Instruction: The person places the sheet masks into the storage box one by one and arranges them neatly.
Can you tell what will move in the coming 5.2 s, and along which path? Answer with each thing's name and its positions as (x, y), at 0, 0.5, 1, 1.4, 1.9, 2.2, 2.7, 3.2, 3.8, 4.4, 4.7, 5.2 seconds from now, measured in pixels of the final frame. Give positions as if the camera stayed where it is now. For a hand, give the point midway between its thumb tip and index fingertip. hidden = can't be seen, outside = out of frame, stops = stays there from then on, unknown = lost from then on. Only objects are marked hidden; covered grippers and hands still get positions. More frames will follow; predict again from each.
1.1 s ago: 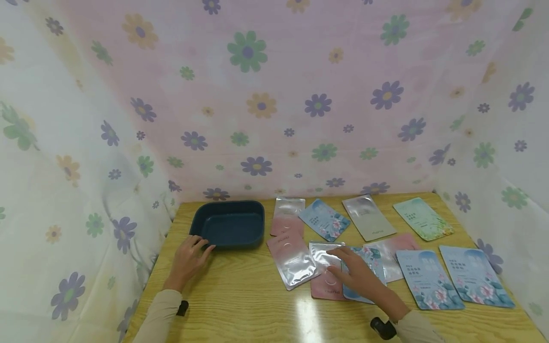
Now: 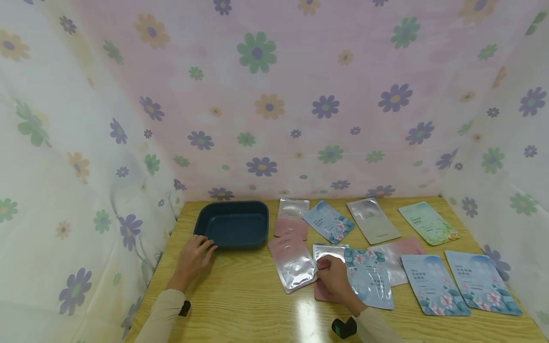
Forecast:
pink and silver sheet mask packet: (293, 263) (295, 264) (293, 266) (294, 264) (291, 254) (294, 251) (291, 240) (274, 225) (255, 220) (240, 221) (237, 224) (235, 229)
right hand: (324, 270) (323, 271) (319, 273) (321, 269) (320, 260) (322, 254) (322, 242) (303, 221) (283, 214) (264, 211) (260, 213) (260, 210)

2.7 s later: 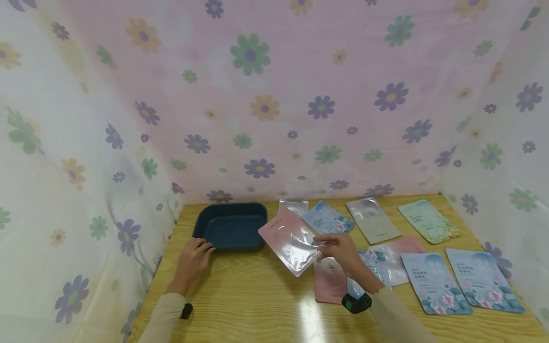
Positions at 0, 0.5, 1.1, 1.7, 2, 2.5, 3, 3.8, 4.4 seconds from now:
pink and silver sheet mask packet: (290, 242) (273, 227) (254, 222) (239, 223) (236, 227) (234, 232) stops
right hand: (322, 243) (302, 222) (282, 216) (263, 212) (259, 214) (258, 212) (269, 208) (301, 215) (324, 228)

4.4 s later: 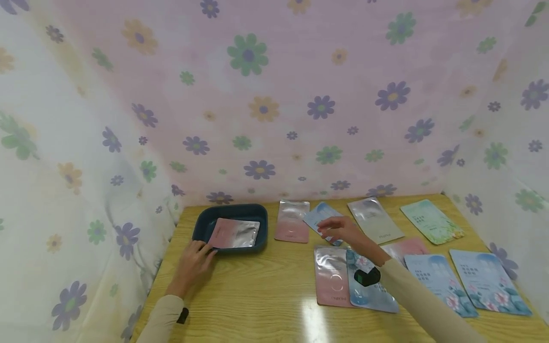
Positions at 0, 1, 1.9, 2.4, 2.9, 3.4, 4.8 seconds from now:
blue floral sheet mask packet: (371, 284) (371, 284) (371, 284) (371, 284) (378, 290) (383, 291) (390, 289)
right hand: (325, 229) (372, 252) (398, 276) (401, 292) (397, 300) (399, 305) (406, 292)

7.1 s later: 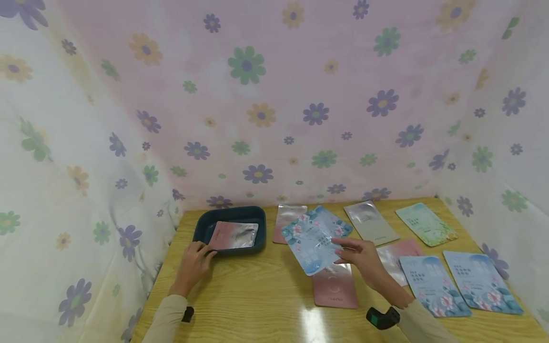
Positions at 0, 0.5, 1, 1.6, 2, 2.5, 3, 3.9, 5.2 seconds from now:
blue floral sheet mask packet: (311, 243) (288, 230) (265, 223) (246, 223) (240, 223) (237, 232) (234, 233) stops
right hand: (340, 245) (315, 229) (291, 217) (271, 214) (264, 213) (255, 217) (253, 221) (262, 212) (310, 215)

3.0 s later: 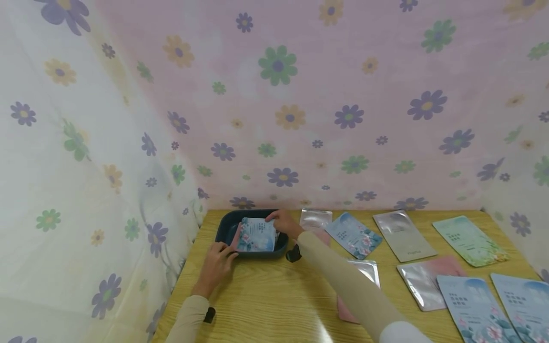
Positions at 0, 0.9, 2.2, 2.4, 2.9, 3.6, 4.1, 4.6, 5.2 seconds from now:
pink and silver sheet mask packet: (360, 291) (360, 291) (360, 291) (360, 291) (360, 291) (360, 291) (360, 291) (357, 299) (358, 305)
right hand: (276, 224) (286, 216) (337, 223) (346, 224) (361, 231) (379, 249) (380, 257) (378, 269) (379, 279)

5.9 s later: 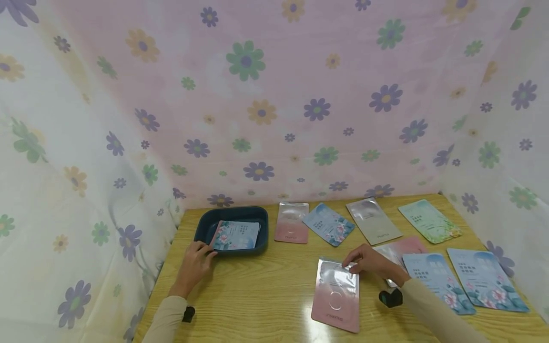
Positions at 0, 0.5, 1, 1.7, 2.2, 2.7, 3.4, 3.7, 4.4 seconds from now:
pink and silver sheet mask packet: (336, 294) (335, 289) (327, 272) (320, 261) (312, 259) (302, 252) (283, 242) (274, 234) (243, 222)
right hand: (352, 270) (354, 264) (353, 254) (350, 247) (343, 244) (332, 240) (306, 226) (296, 218) (262, 209)

